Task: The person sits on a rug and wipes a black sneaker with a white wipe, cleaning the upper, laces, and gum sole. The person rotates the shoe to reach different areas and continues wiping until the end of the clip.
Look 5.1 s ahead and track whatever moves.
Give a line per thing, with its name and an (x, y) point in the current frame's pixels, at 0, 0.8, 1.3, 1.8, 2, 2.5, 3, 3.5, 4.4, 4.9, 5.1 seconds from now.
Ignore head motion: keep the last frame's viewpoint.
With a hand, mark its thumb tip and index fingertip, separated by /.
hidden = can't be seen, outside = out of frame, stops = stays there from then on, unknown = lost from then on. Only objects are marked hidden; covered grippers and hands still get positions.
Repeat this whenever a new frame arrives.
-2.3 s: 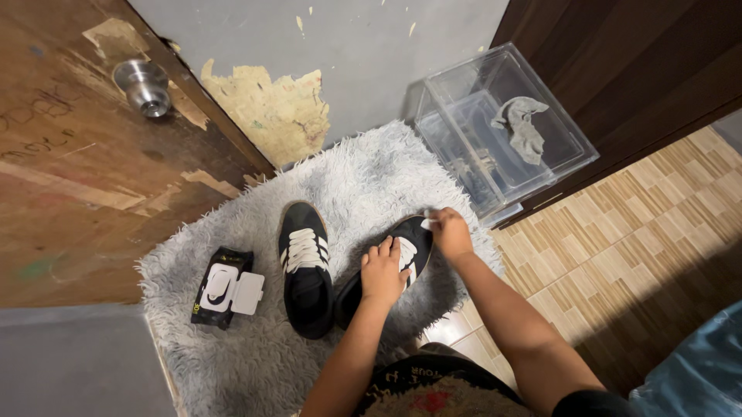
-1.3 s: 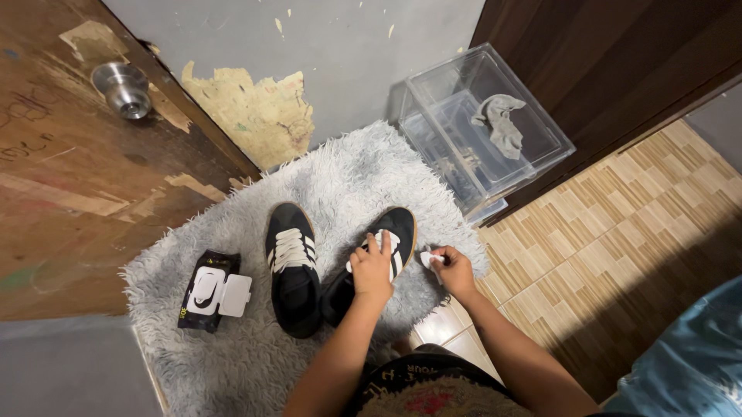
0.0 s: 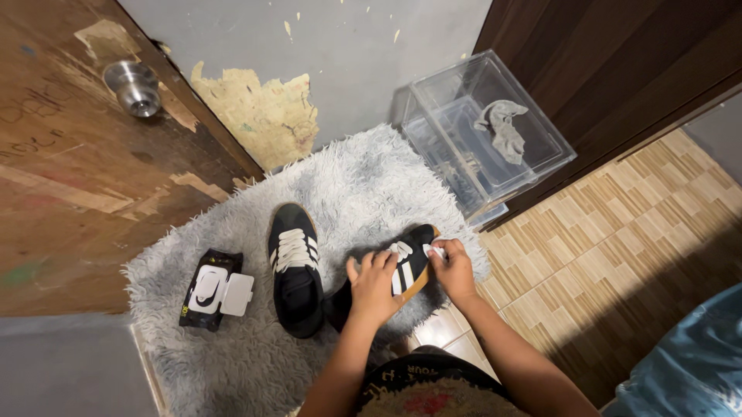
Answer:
black sneaker with white stripes: (385, 275) (380, 275) (379, 274) (386, 277) (393, 278) (397, 276) (395, 278) (395, 273) (400, 266) (396, 268) (392, 265)
white wipe: (432, 250) (415, 253) (422, 241) (425, 258) (442, 256) (439, 250) (439, 251) (433, 251) (436, 256) (437, 261) (429, 251)
left hand: (404, 298)/(395, 255) (403, 307)/(381, 259) (401, 305)/(381, 261) (409, 309)/(392, 265) (404, 300)/(407, 272) (409, 304)/(413, 273) (412, 299)/(412, 258) (413, 293)/(412, 256) (403, 283)/(407, 257) (398, 264)/(402, 260) (392, 265)/(395, 259)
right hand: (431, 252)/(436, 245) (416, 259)/(416, 254) (422, 245)/(422, 238) (426, 264)/(423, 259) (444, 262)/(442, 255) (442, 261)/(436, 249) (440, 254)/(441, 248) (439, 265)/(427, 254) (438, 265)/(435, 255) (437, 266)/(439, 258) (429, 257)/(430, 248)

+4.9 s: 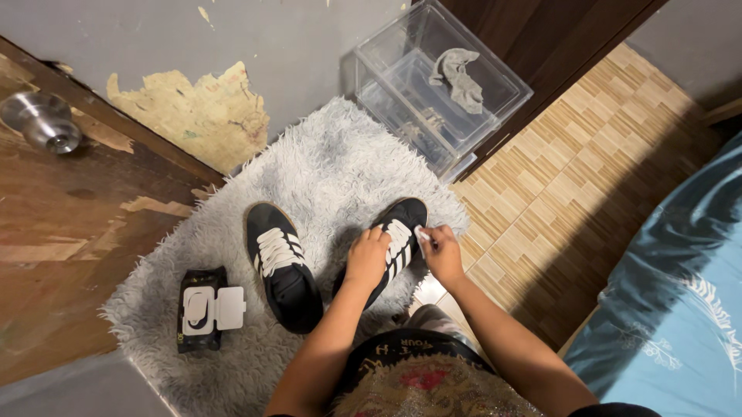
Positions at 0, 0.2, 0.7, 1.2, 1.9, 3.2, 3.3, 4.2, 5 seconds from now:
black sneaker with white stripes: (383, 250) (378, 248) (367, 244) stops
white wipe: (421, 234) (411, 226) (396, 237) (392, 206) (397, 220) (387, 210) (390, 213) (397, 204) (400, 204)
left hand: (384, 246)/(387, 240) (379, 248)/(380, 242) (389, 260)/(371, 231) (385, 256)/(378, 228) stops
right hand: (422, 238)/(422, 230) (413, 232)/(411, 223) (398, 244)/(396, 233) (395, 213)/(392, 203) (405, 229)/(395, 216) (397, 222)/(384, 210) (399, 224)/(387, 211) (402, 209)/(396, 195) (405, 210)/(398, 198)

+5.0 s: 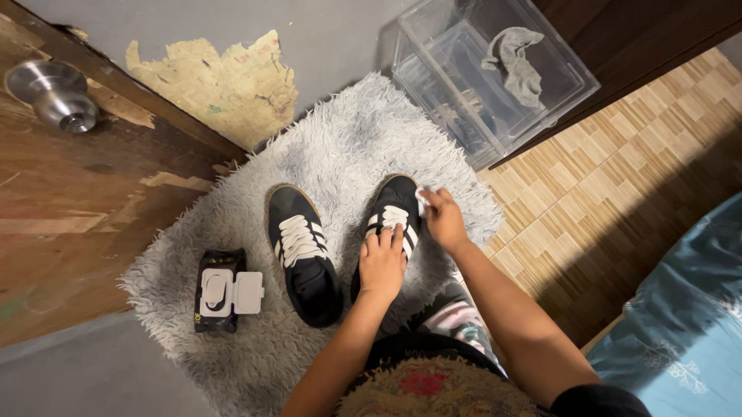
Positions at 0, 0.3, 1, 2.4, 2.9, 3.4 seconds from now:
white wipe: (422, 200) (427, 208) (417, 198) (418, 206) (441, 194) (437, 206)
left hand: (405, 256)/(398, 224) (405, 255)/(398, 224) (399, 254)/(398, 227) (388, 247)/(373, 225) (418, 251)/(407, 219) (421, 248)/(412, 218)
right hand: (427, 207)/(421, 193) (431, 211)/(425, 198) (421, 201)/(417, 189) (418, 212)/(415, 203) (439, 202)/(438, 191) (446, 225)/(429, 207)

